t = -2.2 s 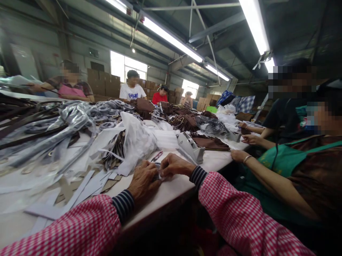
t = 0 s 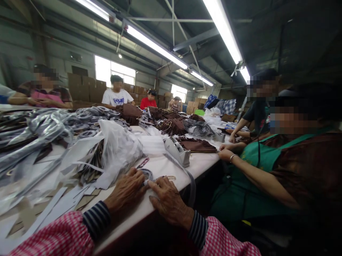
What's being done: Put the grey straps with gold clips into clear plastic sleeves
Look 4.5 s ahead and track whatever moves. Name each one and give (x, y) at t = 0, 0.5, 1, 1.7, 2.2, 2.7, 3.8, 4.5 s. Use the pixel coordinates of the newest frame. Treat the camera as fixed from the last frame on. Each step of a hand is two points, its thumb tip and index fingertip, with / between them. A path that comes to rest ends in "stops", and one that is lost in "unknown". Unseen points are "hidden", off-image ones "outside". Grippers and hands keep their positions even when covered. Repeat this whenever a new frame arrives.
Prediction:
coiled grey strap with gold clip in clear sleeve: (146, 178) (153, 176) (151, 172) (148, 166) (151, 166) (148, 167) (155, 175) (137, 129)
left hand: (147, 185)/(144, 188) (154, 183)/(152, 184) (153, 178)/(150, 182) (152, 169)/(150, 173) (154, 169)/(152, 172) (151, 170)/(150, 173) (159, 174)/(154, 181) (149, 177)/(141, 185)
right hand: (151, 198)/(147, 184) (188, 147)/(189, 151) (186, 148)/(187, 150) (188, 156)/(192, 158) (165, 167)/(169, 171) (153, 166)/(159, 171) (161, 176)/(159, 178) (145, 129)/(148, 129)

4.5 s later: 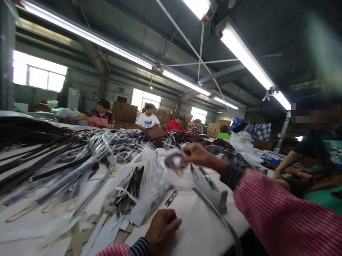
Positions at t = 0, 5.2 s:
long grey strap with gold clip in clear sleeve: (224, 222) outside
right hand: (182, 162)/(186, 163) (304, 215)/outside

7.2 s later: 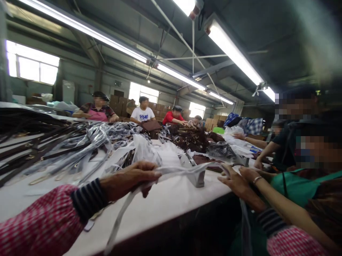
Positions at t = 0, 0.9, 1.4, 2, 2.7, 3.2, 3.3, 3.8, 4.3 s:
long grey strap with gold clip in clear sleeve: (187, 171) (178, 168) (158, 178) (182, 195) (171, 195) (177, 183) (177, 178) (174, 203) (172, 178)
left hand: (163, 175)/(153, 182) (165, 194)/(166, 206) (161, 156)/(164, 160) (179, 205)/(169, 217) (174, 186)/(171, 193) (181, 175)/(182, 191) (180, 164)/(184, 176) (179, 213)/(169, 217) (172, 164)/(181, 171)

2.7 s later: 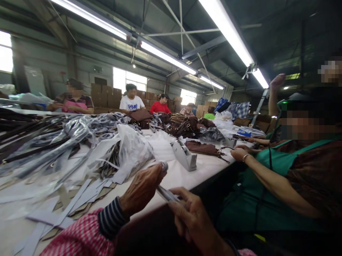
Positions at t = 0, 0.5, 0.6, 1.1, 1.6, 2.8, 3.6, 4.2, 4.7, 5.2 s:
long grey strap with gold clip in clear sleeve: (162, 183) (167, 171) (167, 165) (166, 191) (163, 166) (162, 193) (165, 202) (160, 194) (170, 208) (193, 206)
left hand: (165, 174)/(163, 181) (171, 162)/(173, 178) (169, 151)/(174, 163) (171, 200)/(161, 205) (161, 152)/(171, 158) (168, 206)/(155, 204) (161, 213)/(163, 217) (161, 173)/(168, 188) (174, 201)/(161, 207) (200, 199)/(191, 207)
right hand: (168, 198)/(165, 194) (175, 168)/(169, 162) (168, 181)/(162, 177) (184, 180)/(185, 174) (162, 188)/(155, 195) (179, 189)/(180, 194) (177, 191)/(176, 199) (186, 192)/(188, 196) (249, 235)/(249, 229) outside

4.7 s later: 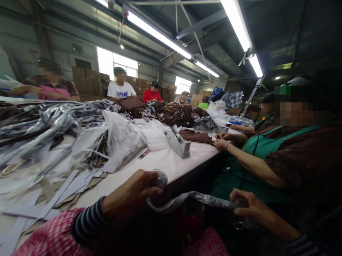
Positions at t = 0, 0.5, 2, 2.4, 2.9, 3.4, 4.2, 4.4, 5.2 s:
long grey strap with gold clip in clear sleeve: (163, 193) (186, 191) (188, 203) (207, 172) (186, 184) (184, 180) (144, 141) (148, 161) (136, 148)
left hand: (167, 188)/(154, 193) (192, 185)/(184, 192) (189, 198)/(192, 217) (215, 176)/(221, 183) (192, 186)/(192, 181) unknown
right hand: (235, 211)/(235, 206) (253, 251)/(245, 241) (201, 190)/(193, 188) (214, 168)/(211, 174) (197, 205)/(194, 210) (202, 175)/(197, 171) (147, 175)/(143, 184) (148, 211)/(146, 223) (136, 189)/(131, 195)

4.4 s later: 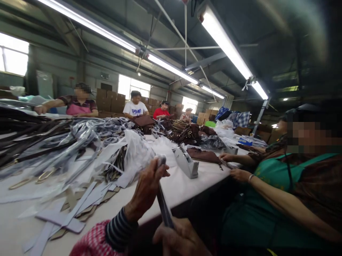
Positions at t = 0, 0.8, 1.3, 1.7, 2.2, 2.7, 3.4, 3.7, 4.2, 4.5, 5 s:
long grey strap with gold clip in clear sleeve: (161, 178) (152, 165) (162, 194) (163, 179) (166, 178) (166, 197) (155, 187) (153, 185) (158, 186) (158, 191) (155, 188)
left hand: (164, 166)/(165, 167) (152, 152)/(160, 157) (164, 201)/(156, 214) (165, 160)/(169, 170) (172, 187)/(170, 188) (170, 205)/(159, 209) (155, 172)/(156, 186) (155, 165)/(157, 184) (159, 195)/(161, 193) (155, 198)/(157, 201) (153, 199)/(156, 192)
right hand: (162, 227)/(157, 244) (149, 204)/(143, 211) (172, 174)/(174, 172) (161, 190)/(156, 199) (168, 208)/(162, 217) (179, 189)/(177, 189) (168, 179)/(164, 180) (164, 179)/(162, 182) (154, 196)/(158, 192) (163, 201)/(158, 194) (165, 191)/(162, 190)

